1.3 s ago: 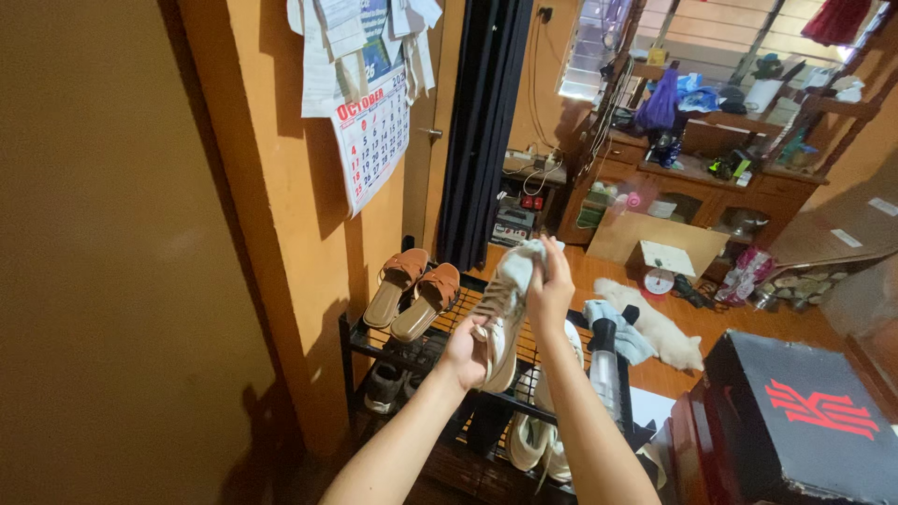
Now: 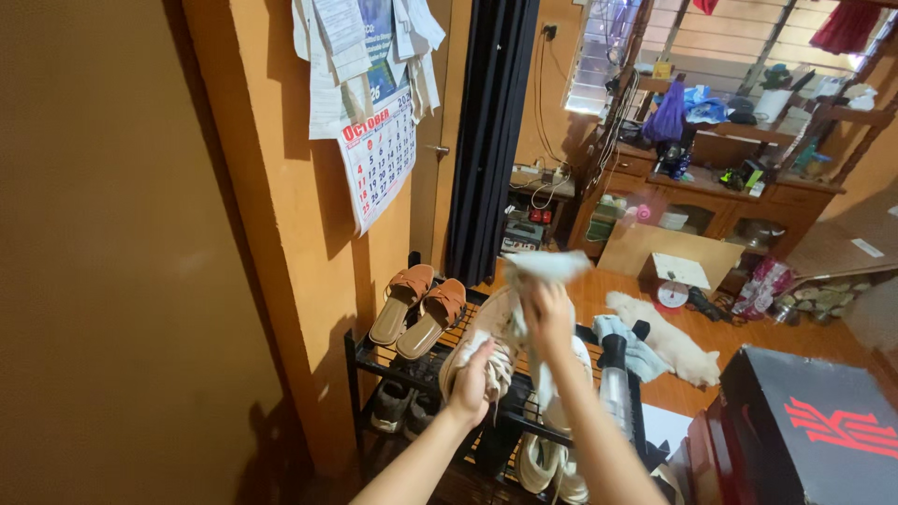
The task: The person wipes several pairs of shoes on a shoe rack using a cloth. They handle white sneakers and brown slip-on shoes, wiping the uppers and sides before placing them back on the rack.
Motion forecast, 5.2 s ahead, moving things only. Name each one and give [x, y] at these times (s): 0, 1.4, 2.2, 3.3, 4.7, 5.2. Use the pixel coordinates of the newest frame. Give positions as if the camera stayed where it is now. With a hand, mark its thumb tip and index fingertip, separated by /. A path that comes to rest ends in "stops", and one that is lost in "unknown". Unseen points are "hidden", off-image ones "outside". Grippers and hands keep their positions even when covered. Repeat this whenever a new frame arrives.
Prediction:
white lace-up sneaker: [480, 348] [454, 336] [466, 318] [488, 365] [489, 350] [474, 346]
light blue wiping cloth: [540, 281] [486, 302] [504, 318] [508, 317] [502, 306] [506, 307]
left hand: [488, 338]/[508, 337] [507, 353]/[509, 341] [502, 354]/[507, 336] [489, 302]/[505, 307] [494, 295]/[494, 321] [482, 280]/[473, 296]
right hand: [530, 295]/[530, 277] [485, 332]/[476, 315] [504, 314]/[501, 303] [501, 350]/[512, 320] [490, 304]/[493, 298] [495, 302]/[509, 296]

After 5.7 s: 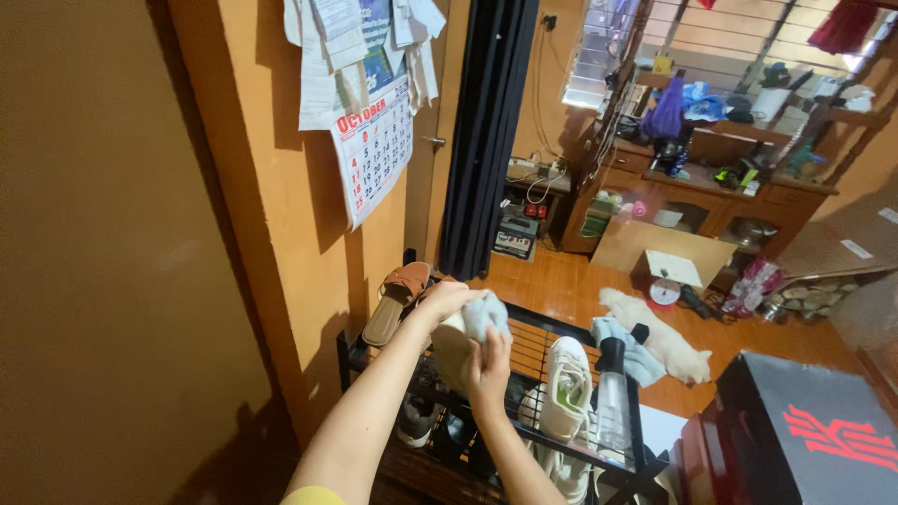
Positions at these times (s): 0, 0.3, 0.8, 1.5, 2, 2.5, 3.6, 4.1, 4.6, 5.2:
white lace-up sneaker: [455, 348] [454, 339] [452, 342] [469, 333] [474, 336] [467, 342] [480, 351] [469, 358] [473, 346] [466, 340]
light blue wiping cloth: [485, 317] [490, 340] [480, 311] [490, 345] [492, 359] [494, 332] [504, 387] [488, 304] [491, 383] [486, 370]
left hand: [485, 294]/[475, 301] [469, 283]/[468, 289] [474, 289]/[474, 292] [492, 286]/[485, 290] [500, 285]/[492, 293] [489, 288]/[480, 293] [503, 293]/[493, 302] [485, 268]/[499, 288] [493, 291]/[482, 303] [478, 289]/[468, 305]
right hand: [474, 344]/[488, 325] [484, 365]/[498, 354] [480, 324]/[487, 314] [506, 331]/[515, 320] [513, 339]/[518, 339] [500, 335]/[506, 325] [509, 366]/[517, 363] [478, 318]/[490, 307] [500, 374]/[509, 359] [500, 355]/[509, 337]

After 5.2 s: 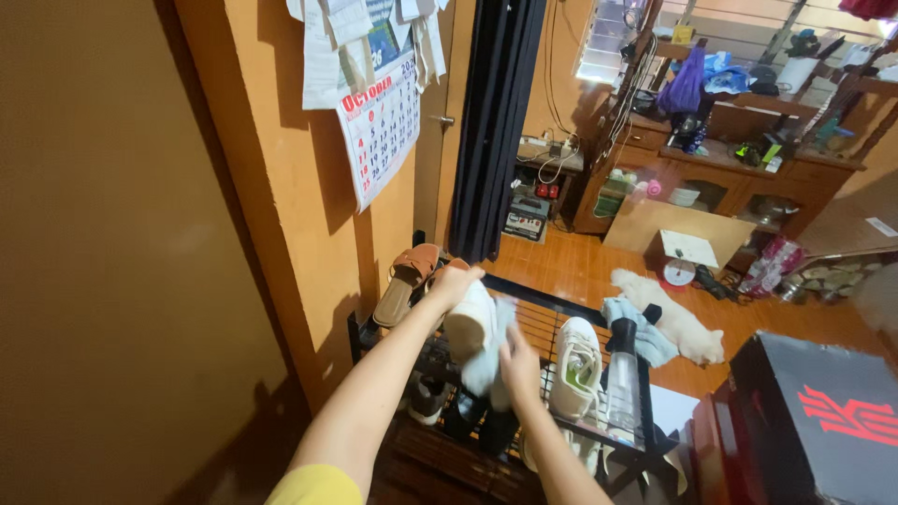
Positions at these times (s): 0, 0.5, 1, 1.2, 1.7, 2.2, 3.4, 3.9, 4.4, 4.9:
white lace-up sneaker: [470, 323] [491, 318] [479, 319] [481, 315] [482, 317] [481, 325] outside [463, 452] [481, 389] [478, 385]
white lace-up sneaker: [575, 366] [575, 366] [575, 366] [575, 366] [575, 366] [569, 363] outside [512, 484] [521, 406] [518, 402]
light blue wiping cloth: [490, 353] [520, 356] [526, 352] [533, 325] [542, 322] stops
left hand: [482, 272]/[472, 288] [500, 294]/[486, 303] [498, 352]/[482, 347] [490, 360]/[474, 348] [478, 365]/[477, 348] [470, 372]/[479, 353] outside outside/[455, 500] [475, 434]/[479, 428] [475, 427]/[484, 410]
right hand: [503, 339]/[512, 320] [545, 345]/[540, 340] [550, 336]/[547, 331] [565, 307]/[562, 304] [524, 344]/[527, 345] [556, 387]/[571, 388] outside outside [510, 443]/[510, 437] [502, 442]/[502, 423]

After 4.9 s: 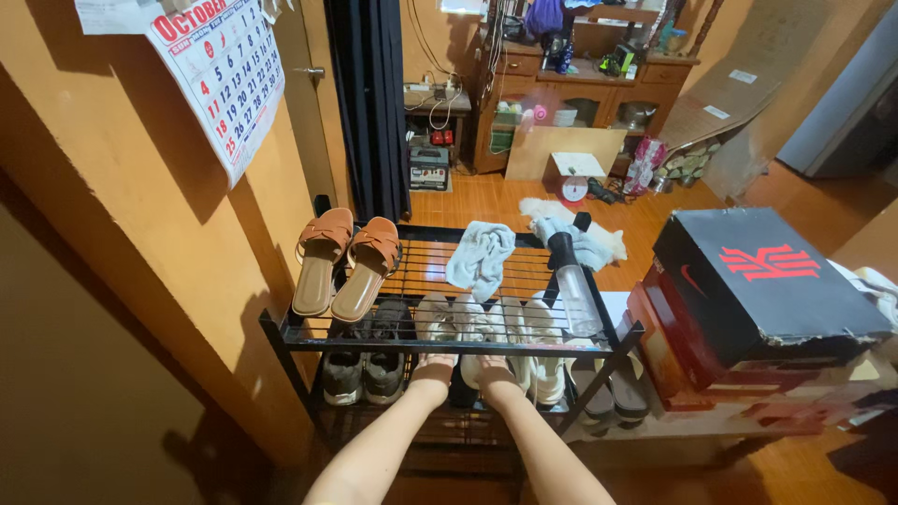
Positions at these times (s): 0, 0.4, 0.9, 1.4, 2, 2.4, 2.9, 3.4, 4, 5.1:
white lace-up sneaker: [480, 337] [493, 351] stops
light blue wiping cloth: [480, 258] [480, 258] [480, 258] [480, 258] [480, 258] [480, 258] [480, 258] [480, 258] [493, 223] [565, 189]
white sneaker with yellowish sole: [873, 300] [873, 300] [873, 300] [873, 300] [863, 293] outside [625, 196] [455, 264] [441, 262] [448, 270]
white sneaker with yellowish sole: outside outside outside outside outside outside [725, 198] [537, 256] [505, 262] [501, 258]
left hand: [445, 376]/[450, 355] [467, 435]/[462, 433] [695, 472]/[692, 459] outside outside outside [697, 278]/[714, 236] [473, 316]/[486, 285] [483, 315]/[467, 274] [506, 316]/[511, 299]
right hand: [476, 380]/[471, 362] [521, 434]/[520, 429] [717, 414]/[714, 404] outside outside outside [761, 264]/[781, 219] [538, 308]/[531, 289] [507, 232]/[511, 218] [618, 147]/[604, 146]

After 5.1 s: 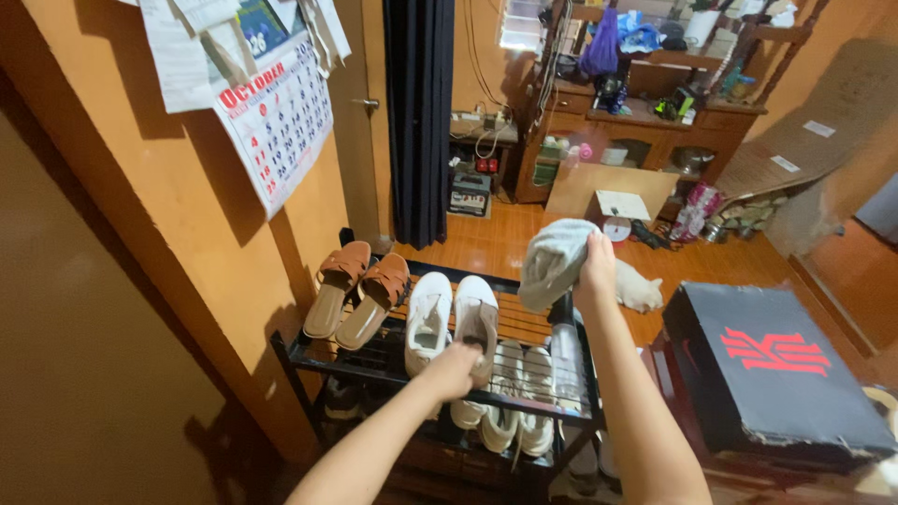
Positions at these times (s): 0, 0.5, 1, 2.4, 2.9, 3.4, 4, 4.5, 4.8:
light blue wiping cloth: [556, 261] [527, 293] [506, 339] [526, 323] [508, 321] [499, 331] [492, 339] [502, 296] [495, 357]
white sneaker with yellowish sole: [476, 323] [473, 319] [476, 308] [483, 322] [509, 304] [505, 300] [499, 307] [497, 331] [484, 309]
left hand: [468, 379]/[476, 364] [517, 343]/[495, 329] [496, 308]/[492, 308] [500, 313]/[502, 316] [485, 298]/[503, 302] [476, 319]/[494, 319] [466, 320]/[499, 323] [475, 321]/[499, 319] [451, 317]/[488, 320]
right hand: [592, 237]/[580, 234] [581, 285]/[558, 280] [539, 323]/[526, 327] [543, 299]/[540, 304] [497, 351]/[509, 337] [487, 362]/[498, 330] [484, 360]/[484, 333] [494, 321]/[503, 296] [471, 390]/[475, 358]

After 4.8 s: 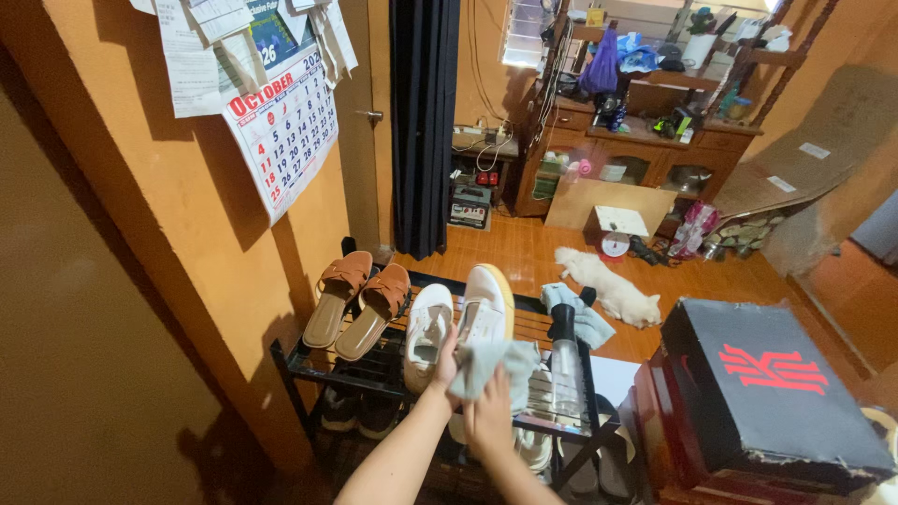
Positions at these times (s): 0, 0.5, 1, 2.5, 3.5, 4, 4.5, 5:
light blue wiping cloth: [495, 369] [501, 296] [506, 357] [508, 321] [547, 298] [508, 332] [488, 291] [488, 355]
white sneaker with yellowish sole: [484, 320] [492, 358] [496, 320] [492, 295] [512, 305] [502, 353] [480, 356] [473, 307]
left hand: [452, 326]/[488, 331] [469, 331]/[495, 331] [481, 339]/[509, 346] [488, 315]/[500, 309] [522, 295]/[539, 299] [480, 279]/[514, 300] [478, 278]/[500, 289] [460, 280]/[474, 294]
right hand: [471, 402]/[475, 369] [503, 310]/[508, 287] [498, 378]/[500, 347] [485, 349]/[492, 328] [534, 313]/[545, 310] [489, 355]/[497, 331] [488, 303]/[497, 284] [474, 385]/[476, 374]

